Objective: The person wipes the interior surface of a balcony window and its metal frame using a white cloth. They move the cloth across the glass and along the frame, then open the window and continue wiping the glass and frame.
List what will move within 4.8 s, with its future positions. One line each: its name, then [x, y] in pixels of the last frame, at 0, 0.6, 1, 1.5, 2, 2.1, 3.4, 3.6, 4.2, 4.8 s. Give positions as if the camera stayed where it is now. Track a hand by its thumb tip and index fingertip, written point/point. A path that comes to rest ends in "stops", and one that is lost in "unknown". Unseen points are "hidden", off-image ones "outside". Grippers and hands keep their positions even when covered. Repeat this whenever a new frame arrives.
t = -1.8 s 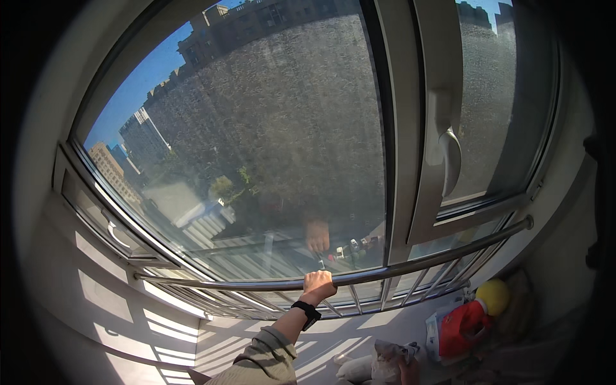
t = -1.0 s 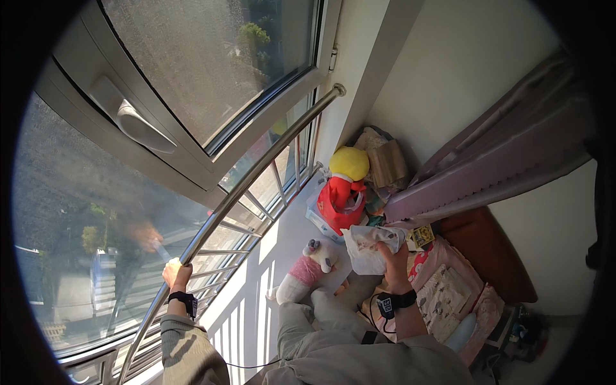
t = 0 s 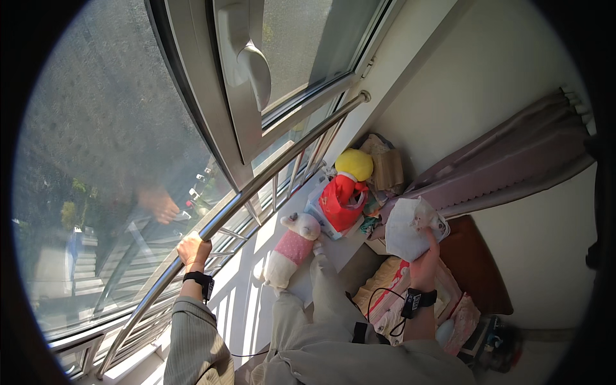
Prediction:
white cleaning cloth: [414, 227] [391, 130] [410, 98] [394, 65] [428, 22] [442, 2] outside outside outside [362, 22]
left hand: [203, 236]/[198, 239] [202, 244]/[196, 243] [198, 249]/[190, 247] [202, 256]/[190, 254] [197, 256]/[190, 253] [196, 254]/[189, 251] [202, 247]/[191, 246] stops
right hand: [430, 228]/[425, 218] [416, 131]/[397, 119] [430, 100]/[415, 88] [417, 66]/[401, 57] [447, 28]/[438, 21] [456, 7]/[452, 3] outside outside outside [377, 21]/[372, 17]

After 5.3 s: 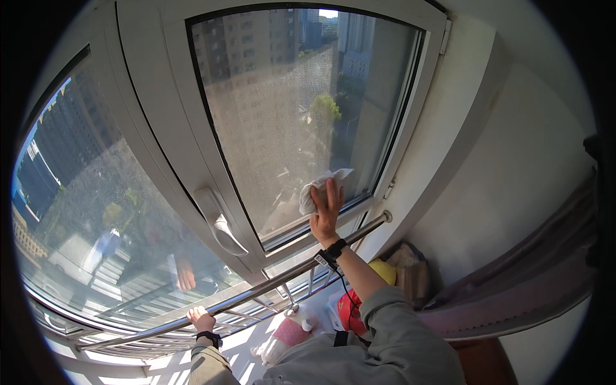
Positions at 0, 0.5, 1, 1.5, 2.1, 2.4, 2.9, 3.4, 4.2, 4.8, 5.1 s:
white cleaning cloth: [322, 191] [323, 116] [396, 128] [371, 186] [337, 220] [377, 199] [297, 280] [351, 239] [270, 303] [161, 314] [95, 261]
left hand: [208, 315]/[204, 311] [205, 316]/[200, 312] [205, 316]/[201, 313] [204, 312]/[198, 313] [206, 317]/[201, 314] [206, 317]/[201, 314] [204, 315]/[199, 312] [211, 316]/[205, 313] [245, 307]/[225, 296] [161, 316]/[155, 314] [96, 262]/[76, 258]
right hand: [316, 200]/[313, 186] [306, 137]/[307, 113] [389, 139]/[400, 127] [370, 192]/[371, 182] [339, 225]/[340, 217] [371, 203]/[376, 196] [306, 287]/[297, 276] [346, 251]/[342, 236] [272, 299]/[265, 296] [253, 297]/[252, 283] [257, 298]/[258, 285]

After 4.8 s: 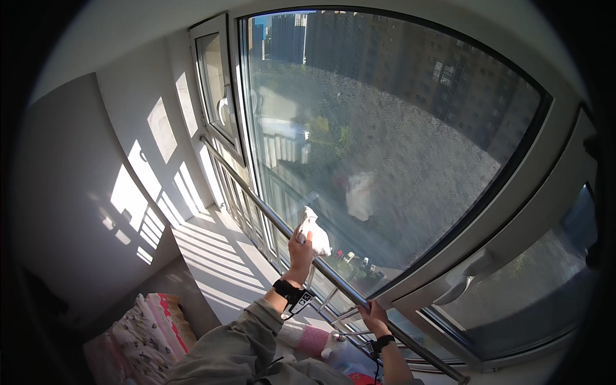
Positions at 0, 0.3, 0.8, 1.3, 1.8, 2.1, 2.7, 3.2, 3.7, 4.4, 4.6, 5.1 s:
white cleaning cloth: [313, 232] [353, 159] [406, 166] [344, 156] [464, 191] [296, 61] [390, 62] [450, 177] [275, 90] [258, 116] [272, 127] [388, 227]
left hand: [311, 233]/[308, 226] [351, 160]/[343, 135] [397, 178]/[396, 136] [344, 147]/[323, 129] [465, 199]/[487, 183] [298, 62]/[288, 46] [381, 79]/[388, 57] [442, 188]/[462, 173] [275, 96]/[270, 79] [254, 123]/[251, 107] [272, 136]/[268, 121] [378, 232]/[382, 215]
right hand: [358, 307]/[369, 300] [356, 309]/[368, 305] [356, 310]/[368, 307] [357, 309]/[368, 307] [360, 310]/[370, 309] [360, 311]/[370, 311] [363, 312]/[372, 312] [362, 311]/[372, 309] [362, 311]/[371, 311] [365, 317]/[375, 317] stops

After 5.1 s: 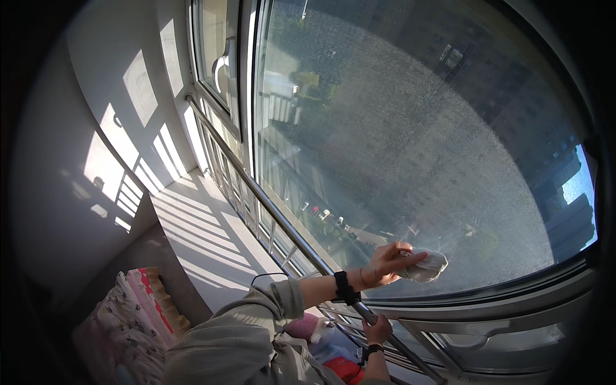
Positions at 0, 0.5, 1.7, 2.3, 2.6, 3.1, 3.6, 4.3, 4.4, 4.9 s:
white cleaning cloth: [423, 265] [261, 105] [251, 132] [394, 303] [341, 255] [248, 154] [377, 290] [244, 122] [228, 102] [398, 242]
left hand: [408, 262]/[422, 253] [261, 111]/[256, 104] [246, 134]/[245, 126] [387, 303]/[387, 293] [334, 250]/[334, 245] [245, 161]/[242, 157] [376, 293]/[374, 287] [241, 118]/[241, 112] [233, 95]/[227, 90] [398, 254]/[398, 238]

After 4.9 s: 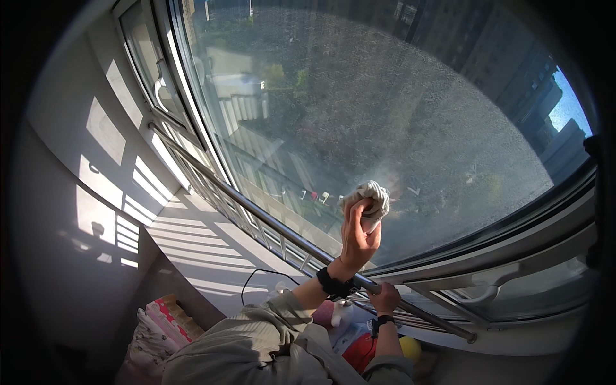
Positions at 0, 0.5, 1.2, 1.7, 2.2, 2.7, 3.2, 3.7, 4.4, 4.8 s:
white cleaning cloth: [371, 203] [353, 189] [254, 67] [461, 212] [177, 49] [385, 15] [428, 223] outside [166, 7] outside
left hand: [376, 216]/[369, 199] [331, 185]/[334, 169] [273, 71]/[252, 51] [457, 242]/[479, 234] [190, 51]/[177, 32] [393, 52]/outside [428, 245]/[457, 247] [430, 50]/[479, 48] [173, 3]/outside outside

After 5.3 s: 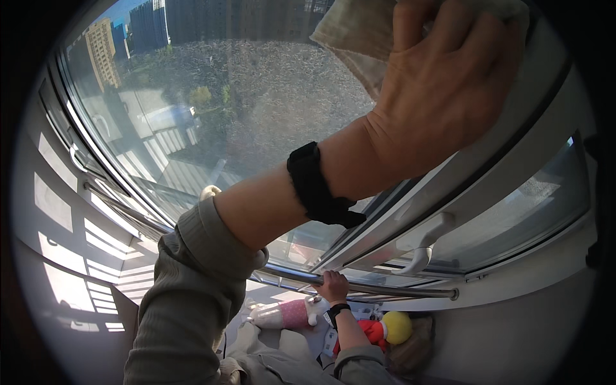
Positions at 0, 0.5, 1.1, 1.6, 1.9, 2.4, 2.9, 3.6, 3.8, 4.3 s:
white cleaning cloth: [395, 34] [305, 248] [298, 267] [309, 289] [322, 295] [472, 179] [505, 187] [486, 241] [455, 226] [475, 233]
left hand: [486, 77]/[504, 39] [309, 265]/[327, 257] [295, 276]/[308, 270] [304, 276]/[310, 273] [297, 279]/[306, 274] [278, 280]/[273, 255] stops
right hand: [312, 284]/[326, 279] [311, 286]/[325, 280] [312, 284]/[322, 274] [291, 323]/[333, 289] [317, 302]/[325, 285] [445, 209]/[452, 187] [475, 210]/[492, 199] [474, 242]/[491, 227] [464, 237]/[479, 220] [468, 239]/[482, 224]

